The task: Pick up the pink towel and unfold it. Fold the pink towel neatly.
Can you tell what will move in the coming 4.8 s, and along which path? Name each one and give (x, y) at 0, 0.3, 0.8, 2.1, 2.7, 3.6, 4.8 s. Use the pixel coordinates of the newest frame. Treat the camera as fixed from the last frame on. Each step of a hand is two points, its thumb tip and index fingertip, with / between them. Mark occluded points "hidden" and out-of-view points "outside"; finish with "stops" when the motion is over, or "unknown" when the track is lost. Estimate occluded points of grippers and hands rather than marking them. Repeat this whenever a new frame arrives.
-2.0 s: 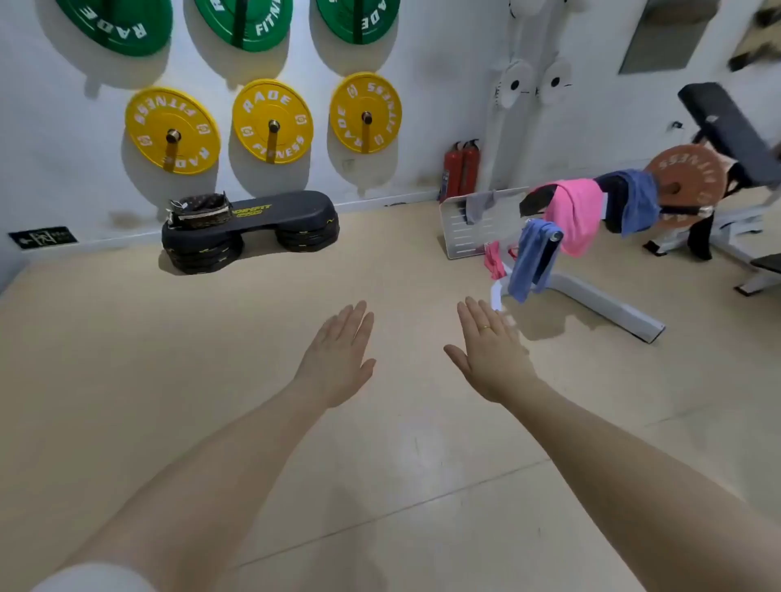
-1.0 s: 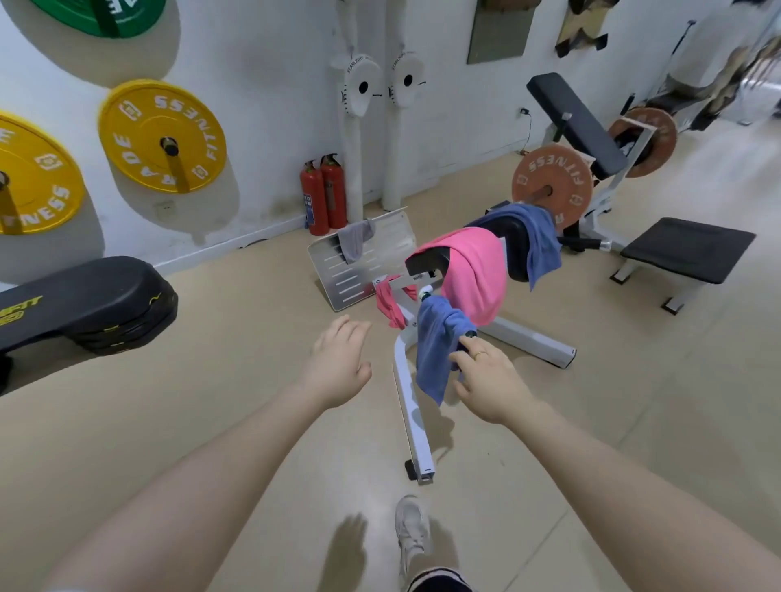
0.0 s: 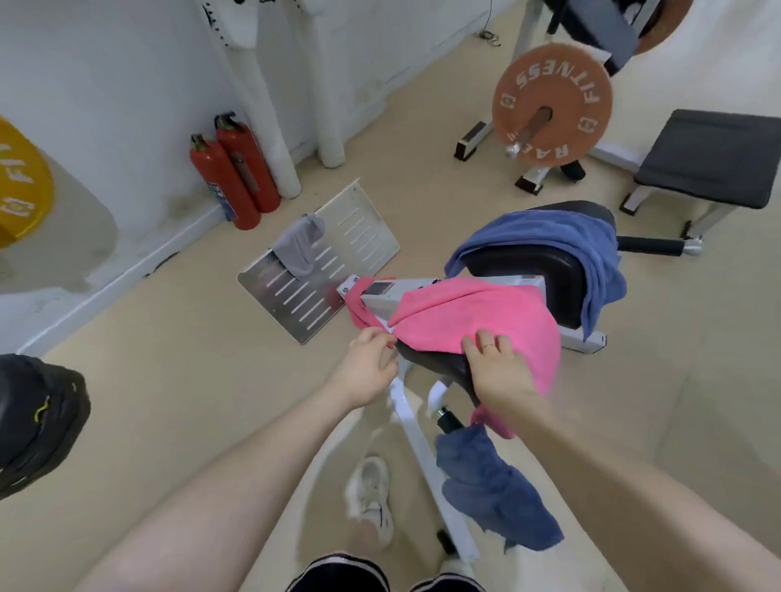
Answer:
large pink towel: (482, 320) (480, 323) (330, 436) outside outside outside outside
left hand: (390, 359)/(393, 335) (379, 350)/(387, 324) (239, 444)/(242, 452) outside outside outside outside
right hand: (475, 387)/(471, 336) (467, 359)/(469, 344) (262, 430)/(242, 430) outside outside outside outside

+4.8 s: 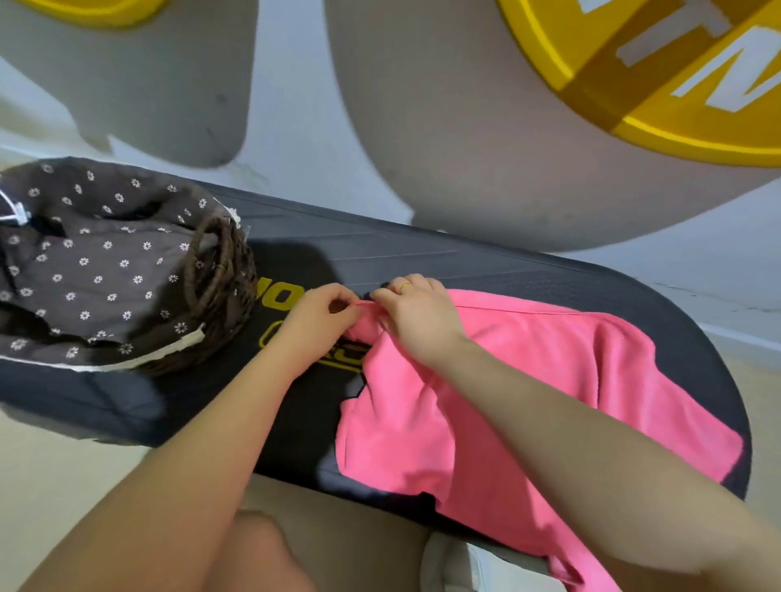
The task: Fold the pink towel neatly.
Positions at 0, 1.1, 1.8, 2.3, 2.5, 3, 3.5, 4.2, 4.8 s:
large pink towel: (525, 403) (460, 418) (406, 411) (435, 414) (447, 416) (480, 412) (487, 398) (489, 397) (444, 398)
left hand: (362, 307)/(366, 309) (373, 324)/(376, 313) (226, 395)/(230, 350) (515, 357)/(528, 344) (584, 347)/(608, 331) (601, 305)/(591, 298) (533, 293)/(552, 272) (341, 294)/(331, 265) (281, 355)/(262, 364)
right hand: (378, 304)/(377, 296) (365, 233)/(358, 235) (323, 261)/(322, 216) (610, 330)/(594, 324) (690, 401)/(685, 397) (750, 368)/(733, 357) (622, 302)/(616, 282) (386, 272)/(393, 250) (311, 252)/(306, 244)

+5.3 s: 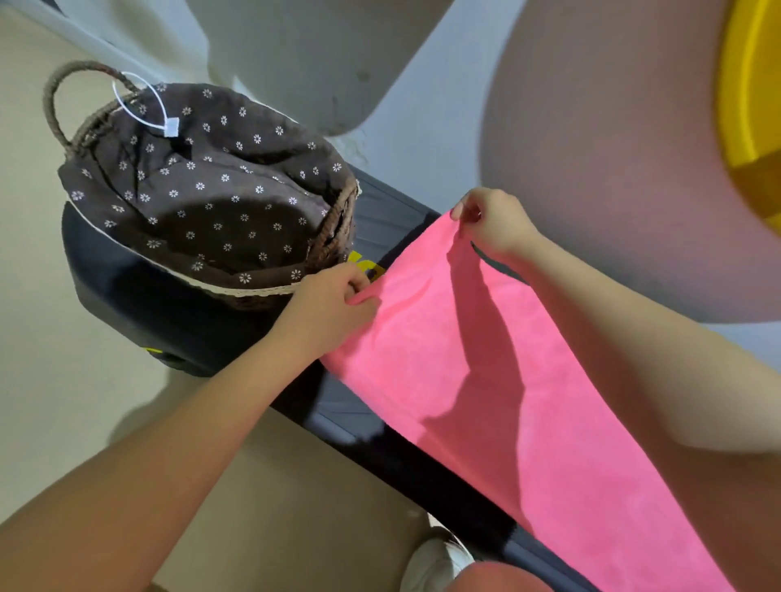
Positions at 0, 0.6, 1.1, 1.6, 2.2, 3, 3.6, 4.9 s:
large pink towel: (519, 403) (530, 404) (550, 408) (549, 432) (541, 426) (557, 426) (566, 436) (591, 433)
left hand: (374, 296)/(367, 297) (474, 307)/(457, 309) (688, 502)/(697, 508) (597, 342)/(604, 336) (555, 285)/(538, 276) (533, 399)/(521, 338) (508, 504)/(535, 430) (450, 472)/(470, 438)
right hand: (479, 224)/(457, 216) (527, 155)/(522, 194) (707, 349)/(715, 375) (684, 375)/(695, 398) (703, 379)/(686, 373) (640, 456)/(668, 434) (666, 570)/(671, 576) (706, 535)/(691, 529)

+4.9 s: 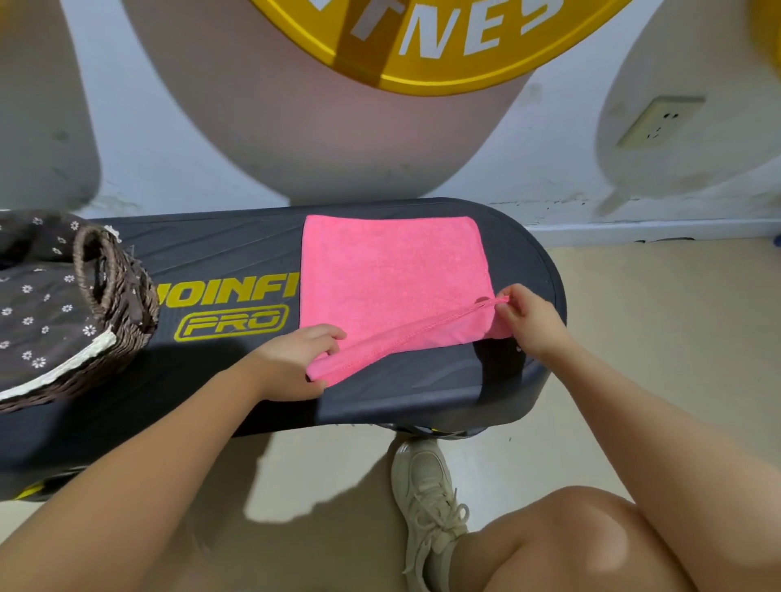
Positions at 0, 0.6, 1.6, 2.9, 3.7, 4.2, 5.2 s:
large pink towel: (400, 290) (399, 257) (399, 250) (395, 251) (358, 241) (355, 248) (363, 257)
left hand: (331, 385)/(338, 354) (308, 242)/(318, 257) (337, 224)/(330, 199) (439, 265)/(426, 225) (347, 226)/(347, 222) (328, 237)/(315, 214) (341, 256)/(329, 219)
right hand: (499, 302)/(496, 305) (476, 220)/(477, 227) (445, 210)/(461, 197) (462, 247)/(478, 259) (359, 244)/(347, 221) (343, 269)/(355, 220) (379, 266)/(402, 249)

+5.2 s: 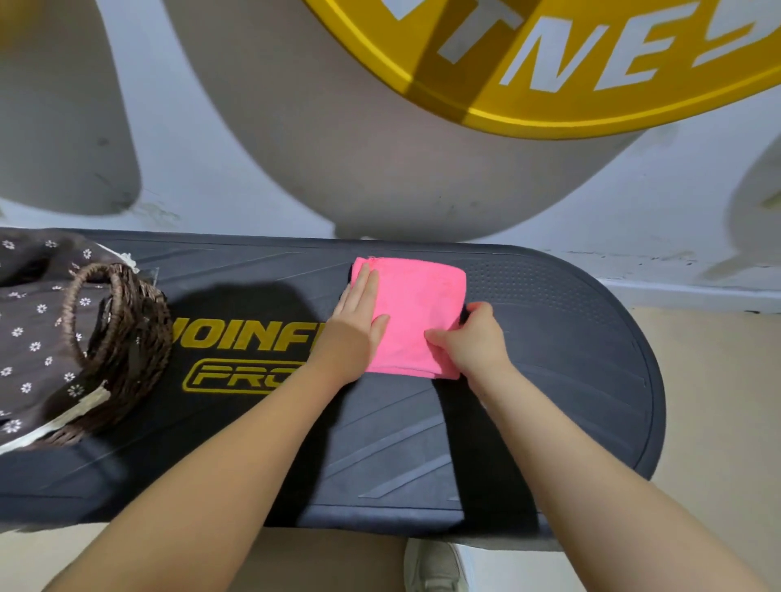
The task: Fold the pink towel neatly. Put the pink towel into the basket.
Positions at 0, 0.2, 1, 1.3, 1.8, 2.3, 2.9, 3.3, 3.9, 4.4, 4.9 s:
large pink towel: (409, 317) (444, 320) (408, 313) (407, 320) (402, 326) (402, 319) (385, 350) (245, 314) outside outside outside
left hand: (383, 311)/(374, 265) (419, 335)/(431, 299) (398, 299)/(389, 268) (401, 320)/(405, 283) (405, 367)/(391, 277) (406, 394)/(383, 281) (369, 354)/(392, 266) (220, 352)/(221, 279) outside outside outside
right hand: (427, 331)/(457, 310) (466, 332)/(482, 326) (396, 330)/(398, 316) (393, 349)/(406, 293) (394, 297)/(410, 258) (390, 344)/(423, 296) (413, 371)/(383, 320) (286, 313)/(241, 235) outside outside outside

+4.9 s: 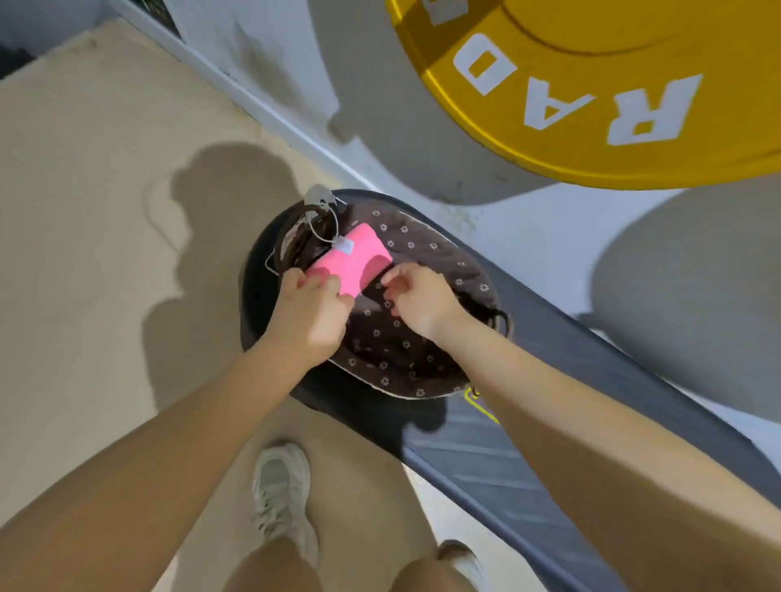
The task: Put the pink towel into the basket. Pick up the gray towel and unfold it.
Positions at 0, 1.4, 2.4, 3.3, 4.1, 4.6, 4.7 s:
large pink towel: (350, 262) hidden hidden hidden (365, 292) stops

